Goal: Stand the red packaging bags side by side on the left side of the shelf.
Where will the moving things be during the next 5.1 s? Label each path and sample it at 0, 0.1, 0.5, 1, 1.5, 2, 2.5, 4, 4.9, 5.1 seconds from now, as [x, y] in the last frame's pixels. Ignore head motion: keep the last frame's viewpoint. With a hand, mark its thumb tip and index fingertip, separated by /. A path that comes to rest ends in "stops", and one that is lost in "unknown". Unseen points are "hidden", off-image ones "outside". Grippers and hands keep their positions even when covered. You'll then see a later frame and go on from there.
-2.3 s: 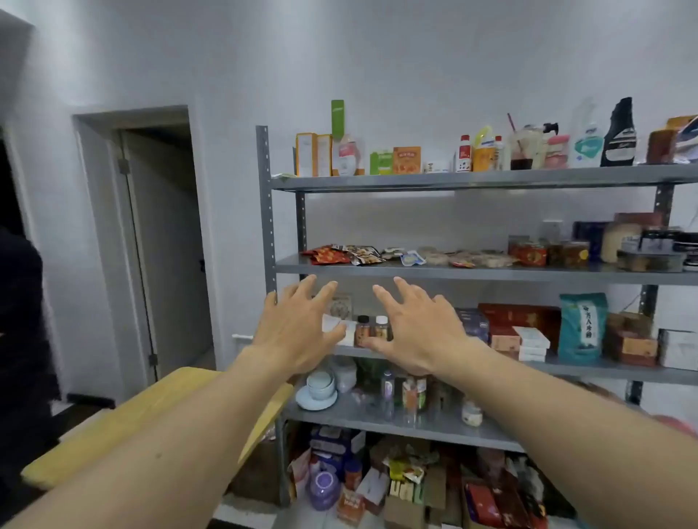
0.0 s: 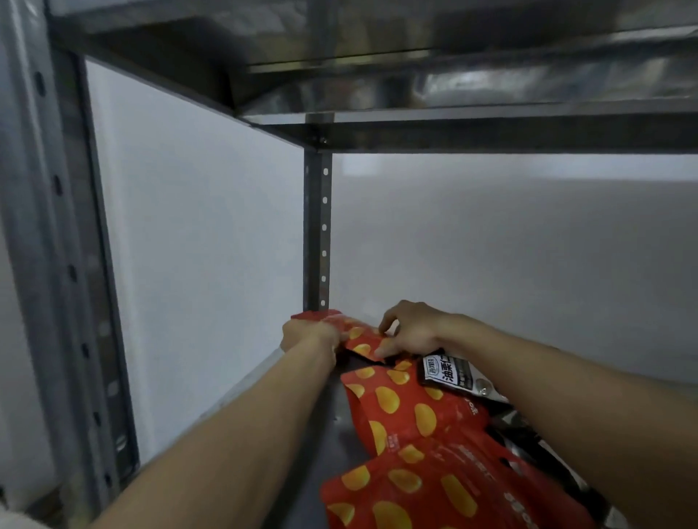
red chestnut pouch: [347, 330] [344, 322] [372, 299] [387, 296] [387, 297] [389, 247] stops
red chestnut pouch: [405, 363] [405, 363] [405, 363] [405, 363] [405, 363] [444, 359] [468, 334] [391, 318] [375, 267] [375, 267]
red chestnut pouch: [406, 407] [406, 407] [406, 407] [406, 407] [406, 407] [406, 407] [406, 407] [406, 407] [417, 404] [421, 401]
right hand: [371, 353]/[380, 329] [371, 350]/[381, 321] [368, 329]/[392, 296] [378, 320]/[397, 296] [392, 330]/[416, 302] [456, 355]/[454, 347] [465, 327]/[490, 336] [386, 334]/[416, 305] [435, 396]/[461, 373] [439, 409]/[466, 394]

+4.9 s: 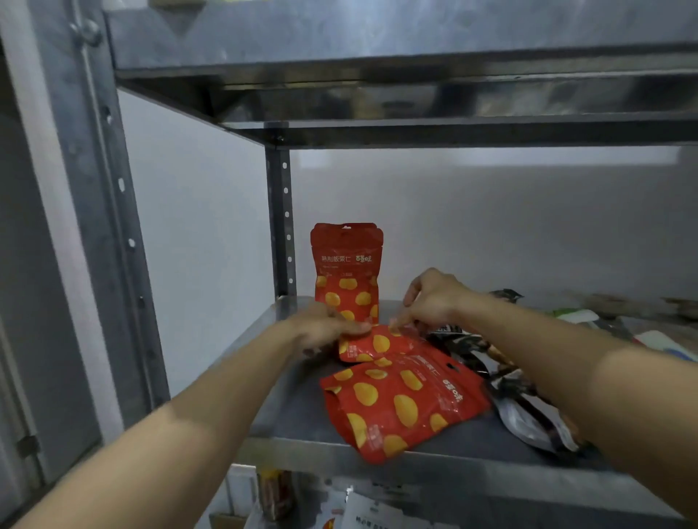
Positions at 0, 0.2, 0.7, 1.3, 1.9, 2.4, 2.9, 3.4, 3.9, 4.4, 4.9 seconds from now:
red chestnut pouch: [376, 344] [379, 341] [385, 318] [388, 279] [377, 272] [352, 296] [345, 301] [344, 302] [344, 300] [336, 299] [330, 298]
left hand: [371, 323]/[352, 325] [371, 342]/[353, 319] [383, 321]/[358, 284] [374, 277]/[365, 241] [355, 300]/[326, 245] [341, 333]/[332, 304] [342, 333]/[331, 302] [344, 333]/[333, 304] [340, 298]/[310, 278] [352, 320]/[347, 292] [349, 316]/[346, 292]
right hand: [388, 325]/[404, 310] [391, 334]/[409, 325] [395, 333]/[416, 325] [382, 293]/[396, 308] [374, 283]/[390, 284] [350, 303]/[384, 272] [347, 310]/[374, 278] [349, 309]/[375, 279] [346, 322]/[372, 278] [344, 329]/[344, 291] [345, 333]/[346, 289]

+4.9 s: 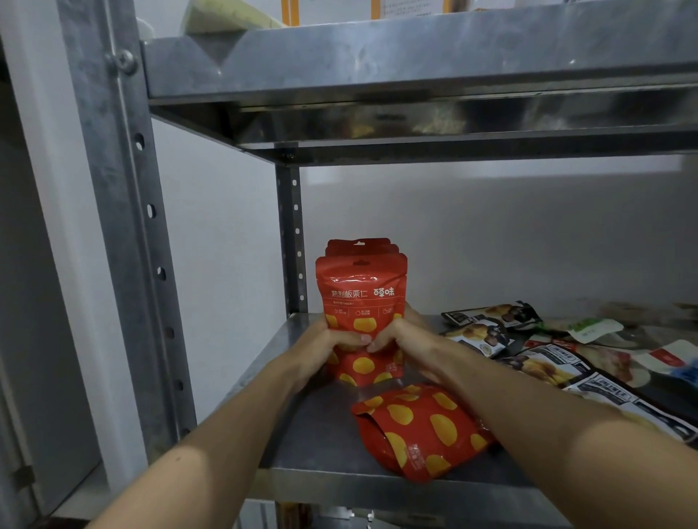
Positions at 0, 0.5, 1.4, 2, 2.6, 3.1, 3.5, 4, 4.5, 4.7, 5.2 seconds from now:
red chestnut pouch: [420, 430] [420, 430] [420, 430] [423, 421] [412, 405] [408, 375] [400, 354] [370, 356] [367, 353] stops
left hand: [375, 336]/[368, 310] [379, 340]/[372, 313] [342, 329]/[309, 309] [430, 425]/[387, 373] [407, 429]/[368, 372] [390, 411]/[349, 358] [391, 402]/[343, 357] [383, 401]/[337, 351] [383, 402]/[348, 339] stops
right hand: [370, 353]/[367, 307] [370, 354]/[366, 310] [410, 339]/[429, 297] [441, 412]/[474, 430] [410, 410]/[464, 389] [394, 380]/[480, 362] [395, 363]/[465, 335] [374, 363]/[429, 294] [369, 387]/[378, 353] stops

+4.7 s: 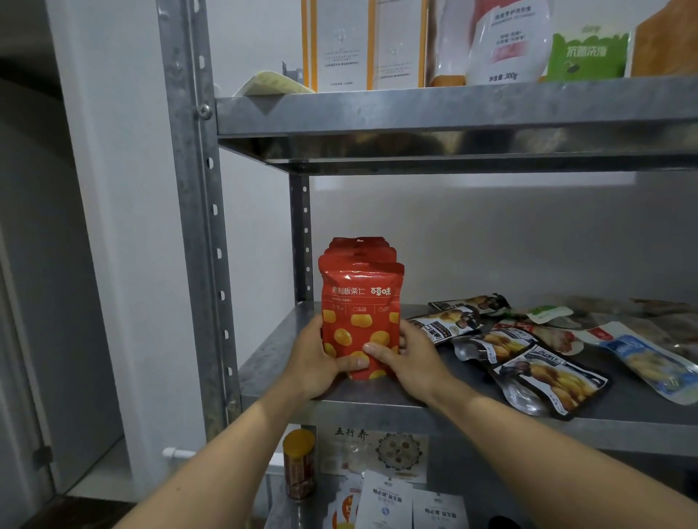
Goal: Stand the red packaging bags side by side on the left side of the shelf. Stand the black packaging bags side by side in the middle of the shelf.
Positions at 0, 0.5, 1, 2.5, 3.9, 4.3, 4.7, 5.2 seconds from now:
black chestnut pouch: [447, 323] [447, 323] [447, 323] [463, 317] [464, 285] [439, 281] [439, 280] [447, 280]
left hand: [371, 354]/[347, 311] [371, 354]/[346, 312] [360, 346]/[318, 314] [461, 316]/[419, 311] [467, 277]/[434, 236] [439, 299]/[431, 285] [435, 297]/[426, 281] [440, 293]/[436, 279]
right hand: [361, 344]/[369, 320] [362, 345]/[369, 323] [371, 349]/[404, 313] [476, 312]/[477, 294] [464, 319]/[466, 293] [447, 316]/[445, 291] [451, 309]/[450, 307] [469, 309]/[468, 298]

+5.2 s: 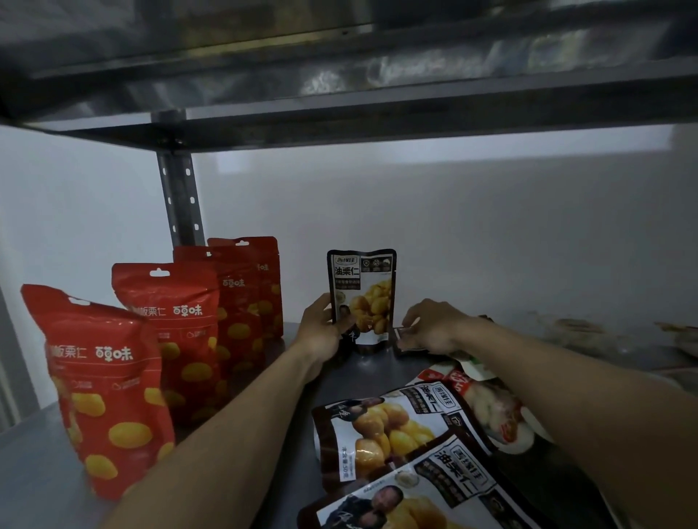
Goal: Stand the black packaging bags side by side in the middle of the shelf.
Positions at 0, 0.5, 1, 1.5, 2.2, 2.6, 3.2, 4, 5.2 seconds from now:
black chestnut pouch: [362, 298] [360, 296] [359, 299] [346, 282] stops
black chestnut pouch: [412, 340] [412, 340] [412, 340] [446, 345] [517, 319] [662, 306] hidden [298, 372] [201, 426]
left hand: [355, 317]/[352, 296] [355, 317]/[351, 296] [355, 313]/[339, 291] [350, 327]/[338, 309] [370, 321]/[365, 303] [439, 289]/[420, 300] [382, 302]/[382, 281] [353, 339]/[347, 316] [360, 372]/[337, 361]
right hand: [394, 341]/[403, 322] [376, 321]/[392, 319] [387, 310]/[397, 291] [435, 340]/[458, 311] [490, 291]/[501, 276] [542, 267]/[560, 248] [420, 343]/[480, 277] [376, 341]/[391, 322] [379, 348]/[403, 327]

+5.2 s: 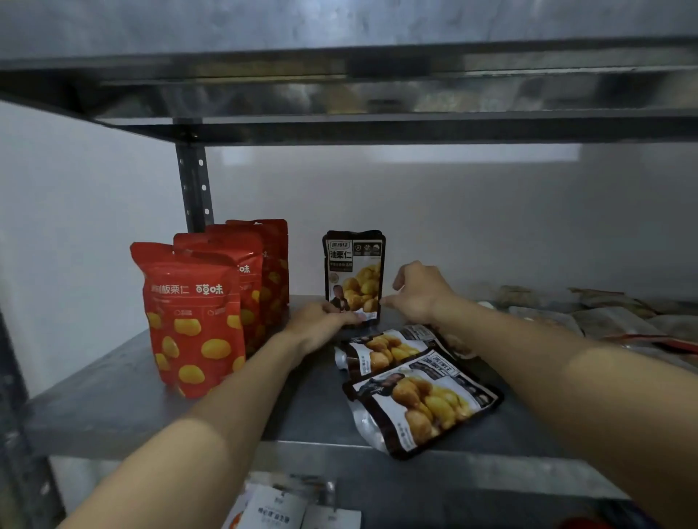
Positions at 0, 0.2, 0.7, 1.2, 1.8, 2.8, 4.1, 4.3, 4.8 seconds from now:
black chestnut pouch: [384, 350] [382, 353] [363, 307] [353, 300] [354, 296] [352, 254] stops
black chestnut pouch: [423, 402] [423, 402] [423, 402] [423, 402] [423, 402] [419, 396] [354, 319] stops
left hand: [366, 314]/[345, 312] [386, 347]/[362, 344] [358, 331]/[331, 314] [367, 343]/[352, 305] [365, 336]/[355, 301] [398, 363]/[378, 375] [343, 359]/[340, 316] [344, 359]/[343, 319] [346, 336]/[321, 310]
right hand: [378, 299]/[394, 285] [379, 329]/[400, 316] [377, 308]/[404, 320] [368, 308]/[379, 282] [364, 323]/[371, 300] [429, 355]/[453, 368] [361, 357]/[376, 342] [361, 358]/[372, 344] [371, 346]/[410, 312]

